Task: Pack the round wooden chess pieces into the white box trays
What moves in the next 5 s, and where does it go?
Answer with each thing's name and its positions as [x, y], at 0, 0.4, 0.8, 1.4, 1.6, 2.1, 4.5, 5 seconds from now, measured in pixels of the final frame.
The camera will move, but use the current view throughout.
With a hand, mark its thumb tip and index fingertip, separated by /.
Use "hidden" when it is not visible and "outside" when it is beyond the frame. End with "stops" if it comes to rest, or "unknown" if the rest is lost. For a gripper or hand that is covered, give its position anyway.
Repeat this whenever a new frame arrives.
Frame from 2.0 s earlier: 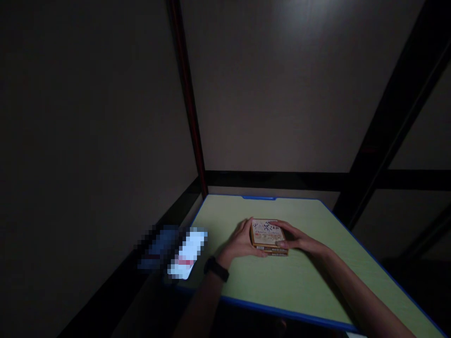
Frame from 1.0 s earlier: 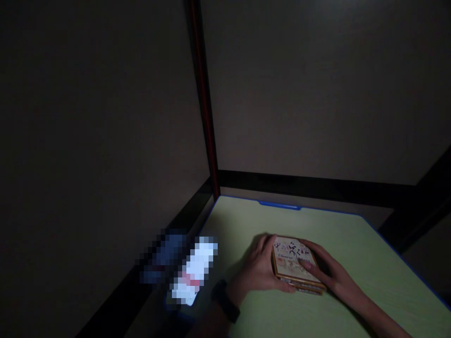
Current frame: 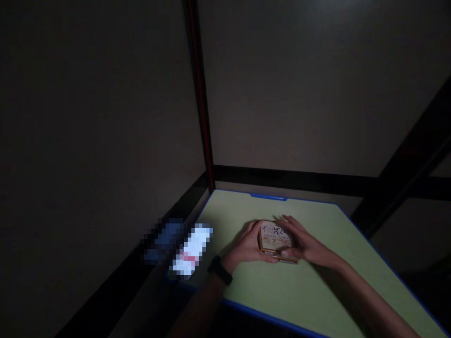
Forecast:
printed chess box lid: [276, 237] [273, 237] [287, 220] [323, 236] stops
white box tray: hidden hidden [277, 241] [277, 241] [277, 241] [273, 231] [245, 204] [240, 204]
bunch of round wooden chess pieces: hidden hidden [279, 239] [279, 239] [279, 239] [271, 229] hidden hidden
left hand: [275, 266]/[268, 221] [274, 267]/[263, 214] [268, 236]/[259, 214] [262, 228]/[258, 220] [262, 229]/[260, 220] [253, 216]/[260, 216] [252, 210]/[242, 194] [247, 207]/[239, 194]
right hand: [280, 253]/[274, 222] [276, 267]/[261, 223] [292, 247]/[279, 205] [301, 259]/[288, 220] [281, 271]/[263, 224] [273, 252]/[261, 215] unknown

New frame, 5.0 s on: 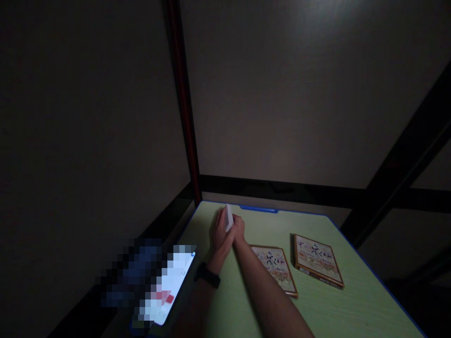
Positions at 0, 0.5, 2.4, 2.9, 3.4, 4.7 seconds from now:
white box tray: [228, 220] hidden hidden [221, 214] [279, 221] [271, 226]
bunch of round wooden chess pieces: hidden [221, 228] [222, 240] [228, 245] [219, 227] [224, 221]
right hand: [226, 219]/[221, 219] [222, 222]/[218, 219] [214, 224]/[212, 229] [233, 212]/[232, 210] [292, 218]/[290, 218] [306, 252]/[293, 228]

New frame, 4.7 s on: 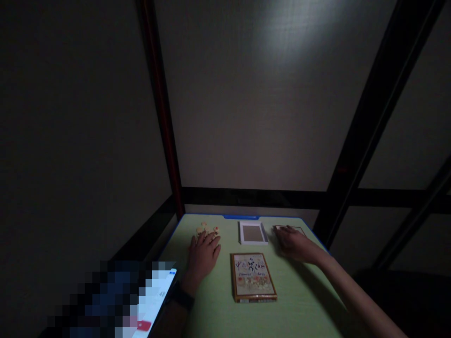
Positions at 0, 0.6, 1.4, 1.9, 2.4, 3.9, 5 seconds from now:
printed chess box lid: [252, 276] [253, 277] [268, 286] stops
bunch of round wooden chess pieces: [208, 232] [205, 234] [204, 240] [207, 244] [204, 244] [204, 243] [204, 250]
left hand: [217, 246]/[220, 238] [218, 246]/[219, 238] [201, 244]/[203, 242] [196, 242]/[201, 238] unknown
right hand: [284, 253]/[271, 232] [261, 315]/[244, 261] [215, 243]/[210, 245] [220, 244]/[214, 245] [210, 243]/[207, 244] [214, 269]/[209, 269] [205, 238]/[202, 239]

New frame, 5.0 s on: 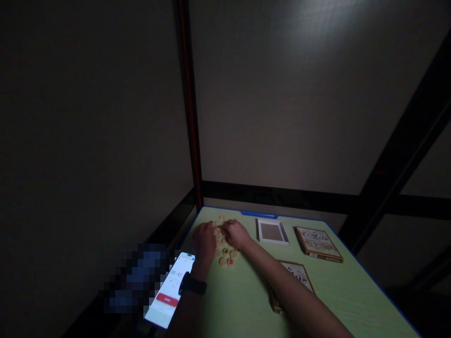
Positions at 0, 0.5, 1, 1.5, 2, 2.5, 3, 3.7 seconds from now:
printed chess box lid: [292, 285] [292, 285] [292, 285] [292, 285] [292, 285] [292, 281] [334, 284] [330, 258]
white box tray: hidden hidden hidden hidden hidden [285, 308] [294, 292] [292, 290]
left hand: [210, 229]/[212, 225] [204, 235]/[207, 237] [206, 236]/[209, 234] [206, 234]/[208, 233] [210, 229]/[211, 224] [254, 246]/[258, 243] [287, 333]/[283, 266] [283, 329]/[283, 269]
right hand: [224, 232]/[221, 232] [248, 228]/[241, 227] [250, 229]/[245, 233] [278, 244]/[270, 242] [283, 253]/[277, 244] [299, 320]/[274, 253] [350, 327]/[317, 262] [337, 288]/[314, 236]

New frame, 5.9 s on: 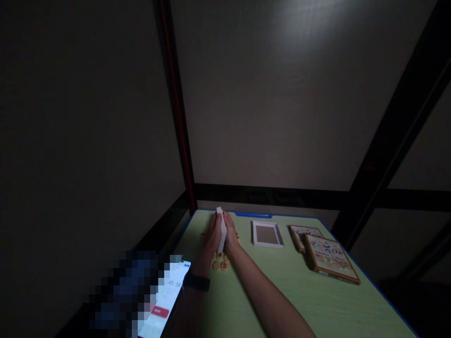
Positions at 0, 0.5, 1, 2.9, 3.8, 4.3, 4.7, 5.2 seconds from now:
white box tray: [221, 230] [230, 227] [228, 226] [222, 225] [211, 222] [207, 220] [208, 221] [251, 211]

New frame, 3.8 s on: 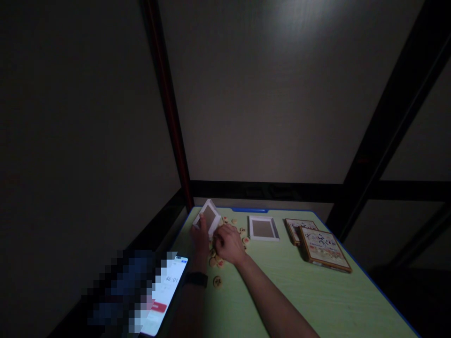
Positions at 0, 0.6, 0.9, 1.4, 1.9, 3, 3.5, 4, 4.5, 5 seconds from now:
white box tray: [207, 219] [203, 217] [204, 218] [246, 206] [266, 223] stops
left hand: [202, 214]/[208, 224] [200, 214]/[204, 221] [191, 214]/[203, 218] [223, 218]/[219, 211] [236, 269]/[237, 244] [220, 239]/[223, 228] [214, 240]/[219, 226] [215, 238]/[219, 226] [203, 235]/[206, 220] [196, 239]/[198, 239]
right hand: [218, 239]/[214, 238] [217, 237]/[216, 240] [223, 227]/[220, 231] [259, 213]/[257, 209] [275, 222]/[273, 219] [231, 227]/[221, 224] [226, 234]/[220, 237] [245, 221]/[239, 219] [242, 224]/[238, 229] [230, 236]/[228, 241]

